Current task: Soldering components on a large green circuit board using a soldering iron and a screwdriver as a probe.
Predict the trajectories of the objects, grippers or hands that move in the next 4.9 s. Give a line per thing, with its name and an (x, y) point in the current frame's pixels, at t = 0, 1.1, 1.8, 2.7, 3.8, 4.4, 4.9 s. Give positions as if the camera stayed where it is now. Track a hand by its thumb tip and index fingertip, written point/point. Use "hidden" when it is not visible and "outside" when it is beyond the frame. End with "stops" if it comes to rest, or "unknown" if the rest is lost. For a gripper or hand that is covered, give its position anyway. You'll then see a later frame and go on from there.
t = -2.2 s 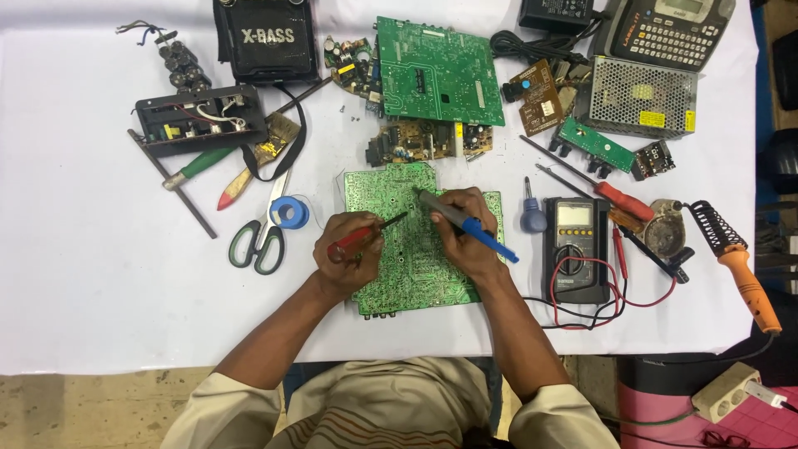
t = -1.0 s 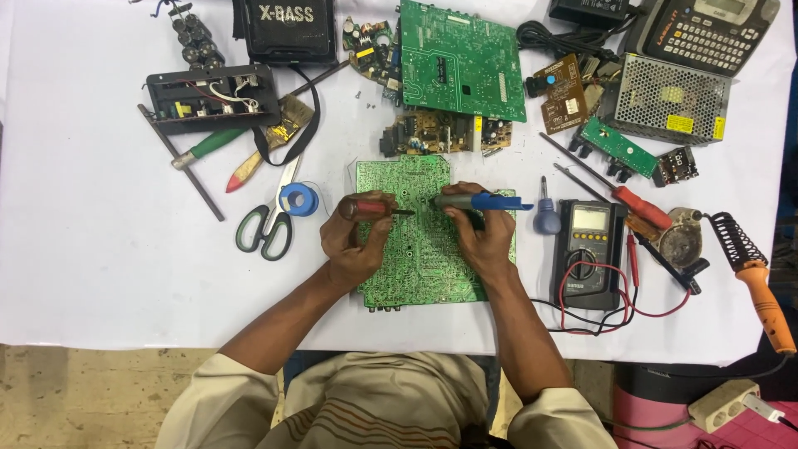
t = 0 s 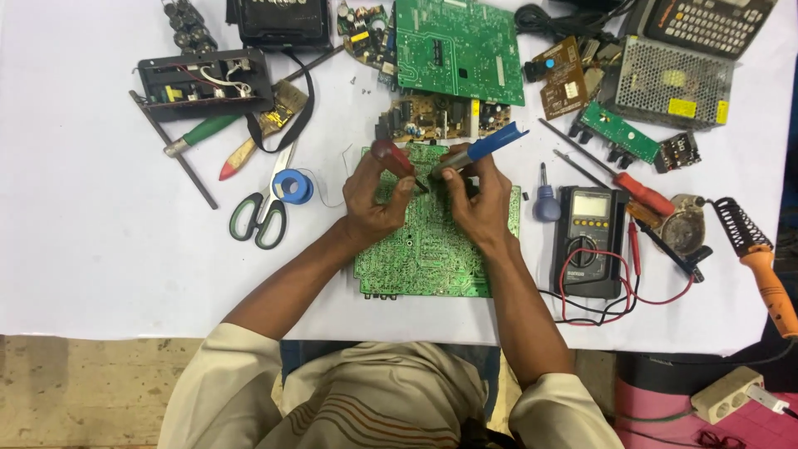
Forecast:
red-handled screwdriver: (398, 163) (396, 184) (396, 175) (394, 187) (403, 195) (401, 196) (393, 184)
blue and grey soldering iron: (479, 148) (471, 167) (476, 168) stops
left hand: (408, 179)/(404, 152) (412, 184)/(402, 167) (410, 184)/(405, 166) (410, 189)/(400, 166) (416, 197)/(408, 176) (415, 194)/(408, 172) (405, 189)/(401, 176)
right hand: (445, 170)/(451, 152) (438, 173)/(444, 163) (441, 175)/(448, 167) stops

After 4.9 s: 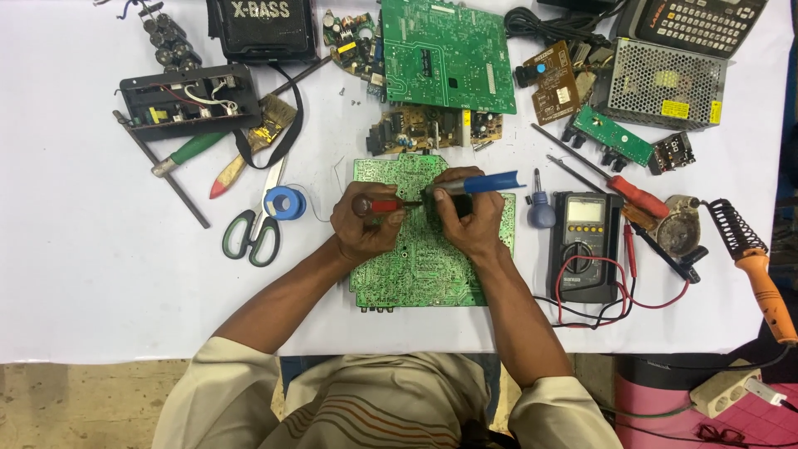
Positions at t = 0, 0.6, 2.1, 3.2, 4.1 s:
red-handled screwdriver: (384, 205) (389, 202) (391, 216) (373, 235) (375, 234)
left hand: (397, 209)/(391, 196) (405, 205)/(401, 192) (409, 213)/(399, 194) (390, 235)/(382, 220) (392, 233)/(386, 218)

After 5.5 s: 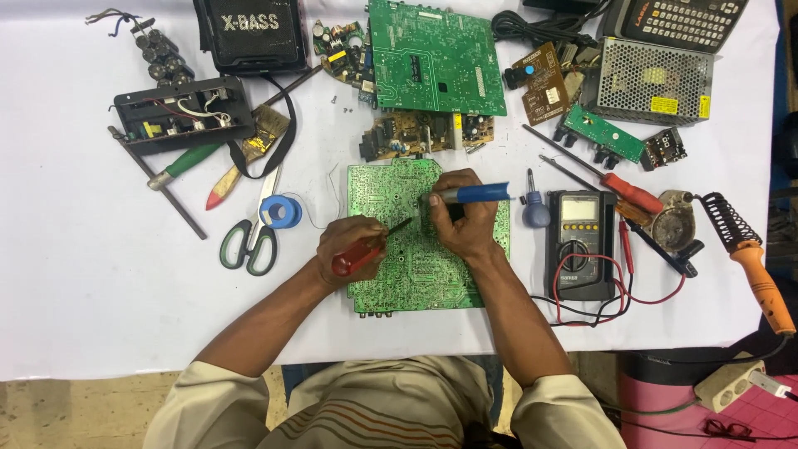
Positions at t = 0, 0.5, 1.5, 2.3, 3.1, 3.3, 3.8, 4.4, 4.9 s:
right hand: (433, 192)/(435, 191) (433, 194)/(432, 193) (435, 194)/(434, 193) (432, 195)/(432, 195) (435, 192)/(437, 195) (431, 197)/(438, 205) (433, 199)/(443, 206) (439, 194)/(446, 206) (433, 200)/(442, 214)

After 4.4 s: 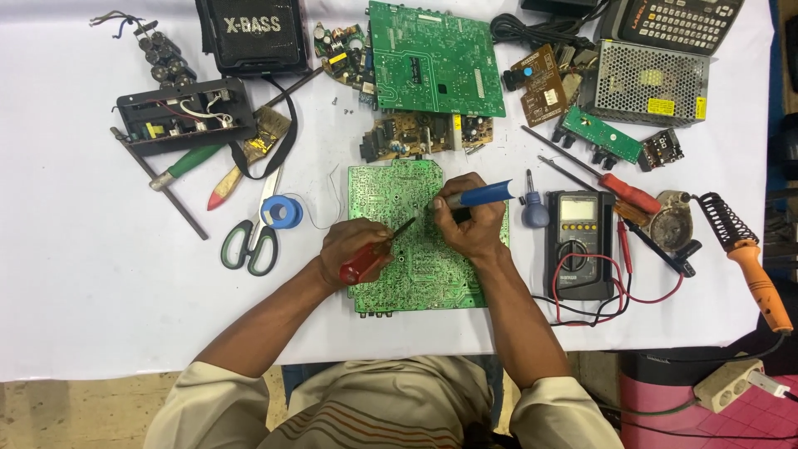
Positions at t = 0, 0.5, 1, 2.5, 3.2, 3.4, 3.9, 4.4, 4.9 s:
red-handled screwdriver: (374, 253) (376, 252) (375, 255) (367, 242) (370, 239) (353, 230) (358, 234) (368, 248) (373, 261)
left hand: (393, 254)/(387, 238) (394, 252)/(388, 238) (393, 252)/(387, 240) (385, 240)/(376, 227) (389, 237)/(380, 224) (373, 231)/(366, 217) (376, 237)/(368, 223) (387, 250)/(378, 236) (394, 257)/(389, 244)
right hand: (438, 195)/(445, 207) (433, 201)/(441, 214) (431, 194)/(440, 201) (428, 198)/(430, 194) stops

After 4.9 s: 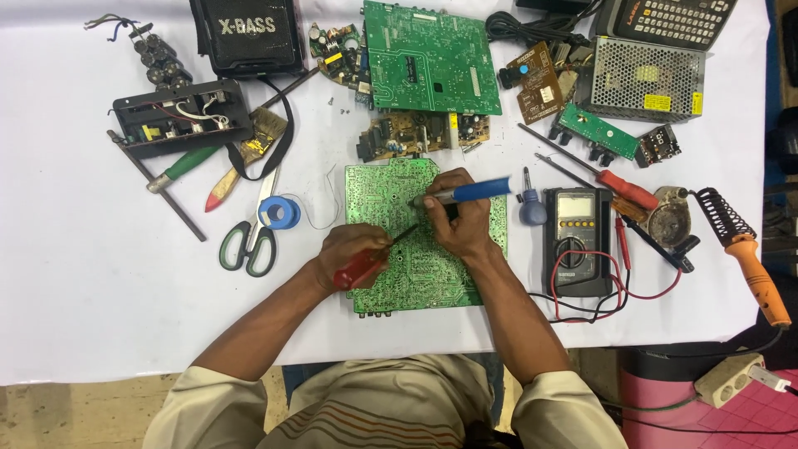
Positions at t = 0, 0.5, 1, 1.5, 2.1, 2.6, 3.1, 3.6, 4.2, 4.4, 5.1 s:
blue and grey soldering iron: (463, 193) (471, 187) (486, 210) (483, 215) (478, 221) (480, 219) (479, 222) (479, 221) (483, 219) stops
left hand: (392, 257)/(386, 244) (388, 247)/(382, 231) (401, 259)/(396, 244) (400, 258)/(393, 246) (399, 268)/(393, 249) (402, 267)/(394, 249) stops
right hand: (427, 194)/(430, 194) (434, 196)/(437, 191) (446, 211)/(448, 206) (443, 214)/(446, 209) stops

